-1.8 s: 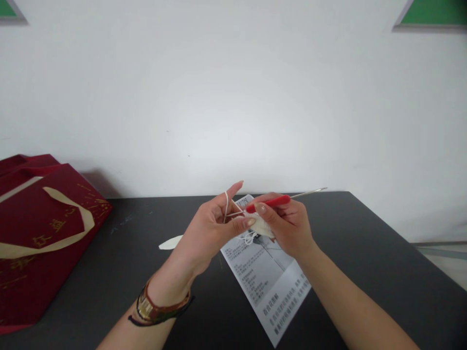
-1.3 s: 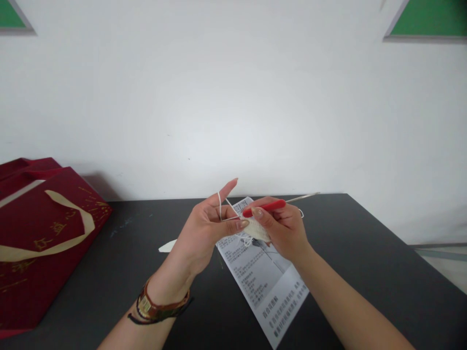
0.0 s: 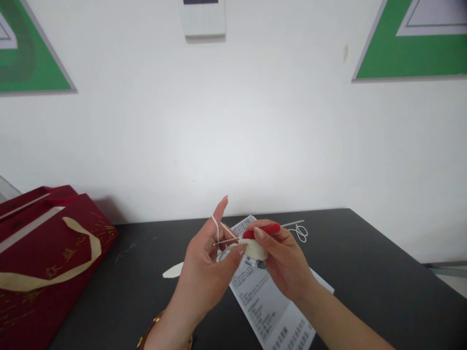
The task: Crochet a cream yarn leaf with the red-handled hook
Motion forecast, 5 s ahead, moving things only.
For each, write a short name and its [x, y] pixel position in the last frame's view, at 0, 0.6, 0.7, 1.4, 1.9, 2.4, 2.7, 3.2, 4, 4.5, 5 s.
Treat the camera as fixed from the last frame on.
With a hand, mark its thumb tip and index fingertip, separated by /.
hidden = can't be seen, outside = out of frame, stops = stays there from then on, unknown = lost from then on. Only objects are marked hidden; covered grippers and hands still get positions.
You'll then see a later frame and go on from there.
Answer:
red-handled crochet hook: [263, 230] [268, 228] [268, 227] [273, 224] [286, 225] [299, 232] [305, 241] [306, 253] [260, 273] [265, 262] [266, 268]
cream crochet leaf with working yarn: [255, 250] [255, 252] [255, 252] [260, 259] [259, 264] [257, 261] [256, 258] [253, 253] [242, 234] [244, 231] [250, 235]
left hand: [248, 239]/[225, 199] [247, 239]/[222, 200] [247, 241]/[222, 200] [255, 247]/[229, 205] [251, 252]/[228, 208] [249, 249]/[225, 207] [246, 249]/[224, 206] [246, 244]/[221, 204] [234, 233]/[214, 201] [234, 234]/[205, 197] [230, 234]/[209, 200]
right hand: [256, 227]/[252, 227] [268, 221]/[260, 222] [267, 221]/[262, 221] [273, 216]/[270, 224] [284, 220]/[281, 228] [292, 235]/[286, 238] [293, 247]/[284, 246] [287, 259]/[282, 256] [259, 291]/[256, 287] [267, 275]/[258, 272] [264, 276]/[257, 280]

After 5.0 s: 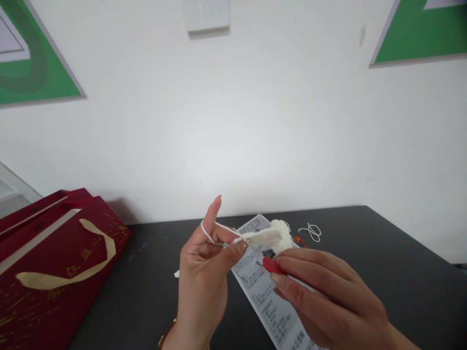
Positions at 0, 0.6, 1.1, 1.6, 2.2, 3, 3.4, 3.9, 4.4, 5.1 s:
red-handled crochet hook: [283, 274] [297, 272] [282, 293] [352, 320] [360, 276] [294, 232] [302, 244] [307, 258] [326, 260] [331, 274]
cream crochet leaf with working yarn: [264, 237] [266, 239] [260, 241] [269, 273] [273, 320] [266, 259] [261, 244] [263, 268] [257, 296] outside
left hand: [242, 236]/[219, 201] [250, 244]/[218, 198] [240, 240]/[201, 192] [252, 261]/[232, 200] [262, 306]/[262, 228] [254, 252]/[242, 205] [255, 240]/[227, 204] [251, 256]/[239, 206] [245, 282]/[237, 211] [232, 337]/[262, 247]
right hand: [282, 282]/[275, 287] [293, 274]/[276, 271] [287, 320]/[268, 314] [330, 324]/[315, 310] [346, 280]/[334, 283] [291, 223]/[282, 232] [289, 247]/[279, 239] [298, 262]/[288, 255] [322, 266]/[307, 260] [338, 283]/[320, 285]

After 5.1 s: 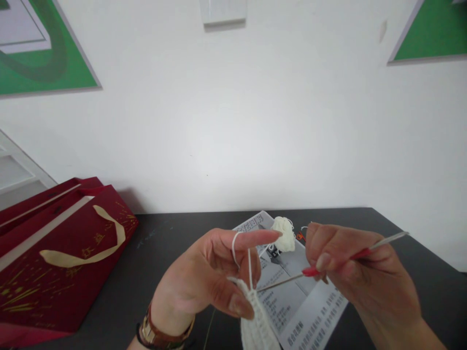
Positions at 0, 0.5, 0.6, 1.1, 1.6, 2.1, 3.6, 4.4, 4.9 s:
red-handled crochet hook: [339, 262] [352, 276] [352, 276] [352, 275] [315, 232] [316, 229] [321, 237] [287, 231] [288, 232]
cream crochet leaf with working yarn: [257, 326] [254, 326] [255, 326] [250, 331] [266, 296] [274, 286] [252, 303] [274, 272] [272, 279]
left hand: [245, 310]/[272, 236] [249, 326]/[280, 245] [248, 324]/[280, 245] [247, 331]/[282, 258] [257, 283]/[268, 241] [271, 272]/[275, 239] [270, 280]/[278, 239] [268, 259]/[267, 210] [270, 263]/[266, 214]
right hand: [346, 269]/[328, 271] [343, 284]/[335, 290] [343, 286]/[335, 289] [354, 286]/[335, 285] [313, 226]/[310, 234] [315, 221]/[314, 234] [322, 232]/[316, 238] [284, 221]/[279, 229] [286, 220]/[281, 229]

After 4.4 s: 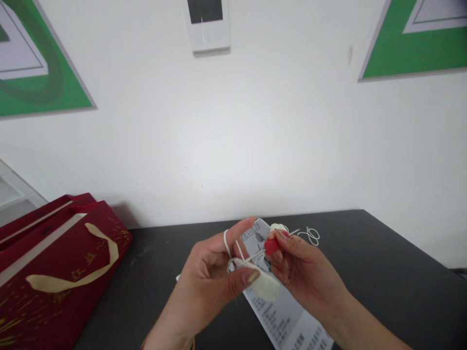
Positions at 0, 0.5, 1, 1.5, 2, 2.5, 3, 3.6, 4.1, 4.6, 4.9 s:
red-handled crochet hook: [277, 241] [278, 242] [288, 239] [290, 238] [299, 237] [299, 242] [298, 240] [306, 242] [307, 245] stops
cream crochet leaf with working yarn: [263, 284] [262, 291] [260, 314] [265, 303] [259, 313] [252, 317] [247, 318] [244, 312] stops
left hand: [258, 271]/[256, 222] [259, 275]/[255, 226] [260, 288]/[264, 238] [257, 282]/[263, 245] [254, 277]/[259, 238] [249, 270]/[257, 238] [248, 271]/[258, 241] [249, 266]/[254, 235] stops
right hand: [274, 231]/[270, 240] [276, 230]/[272, 239] [283, 228]/[284, 240] [288, 228]/[290, 239] [295, 227]/[297, 239] [297, 230]/[296, 242] [294, 231]/[291, 241] [303, 233]/[301, 242] [306, 235]/[300, 241] stops

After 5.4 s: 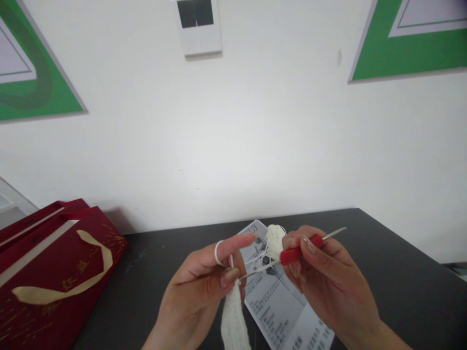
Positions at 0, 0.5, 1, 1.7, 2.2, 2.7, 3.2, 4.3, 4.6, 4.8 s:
red-handled crochet hook: [301, 249] [300, 251] [299, 252] [301, 253] [304, 263] [274, 243] [272, 244] [269, 241] [270, 242] [274, 239]
cream crochet leaf with working yarn: [233, 321] [232, 320] [227, 319] [227, 317] [230, 305] [246, 303] [261, 284] [259, 272] [257, 271] [256, 265]
left hand: [237, 272]/[244, 238] [235, 266]/[244, 237] [233, 265]/[243, 237] [236, 264]/[243, 237] [245, 253]/[253, 233] [243, 272]/[254, 229] [257, 275]/[254, 240] [255, 262]/[245, 220] [253, 262]/[251, 240] [250, 254]/[239, 216]
right hand: [299, 240]/[296, 247] [298, 242]/[294, 249] [297, 241]/[291, 248] [299, 242]/[290, 252] [295, 256]/[289, 266] [272, 232]/[269, 246] [270, 235]/[267, 242] [266, 231]/[262, 237] [268, 231]/[264, 237] [272, 228]/[267, 234]

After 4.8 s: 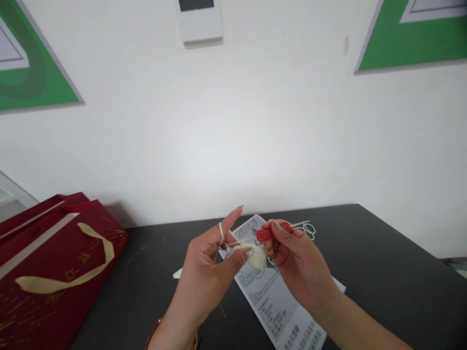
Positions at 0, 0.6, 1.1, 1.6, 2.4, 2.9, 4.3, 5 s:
red-handled crochet hook: [274, 231] [283, 245] [290, 264] [276, 227] [301, 230] [323, 243] [306, 240] [339, 286]
cream crochet leaf with working yarn: [255, 257] [252, 246] [254, 246] [261, 252] [265, 266] [265, 264] [254, 244] [255, 265]
left hand: [250, 246]/[239, 209] [248, 239]/[238, 211] [250, 239]/[234, 206] [251, 244]/[234, 206] [261, 258]/[248, 219] [259, 253]/[246, 217] [254, 244]/[238, 213] [242, 258]/[251, 226]
right hand: [272, 221]/[267, 227] [275, 244]/[269, 240] [276, 259]/[271, 246] [275, 219]/[271, 223] [300, 221]/[295, 230] [313, 240]/[303, 242] [295, 241]/[290, 241] [314, 287]/[309, 278]

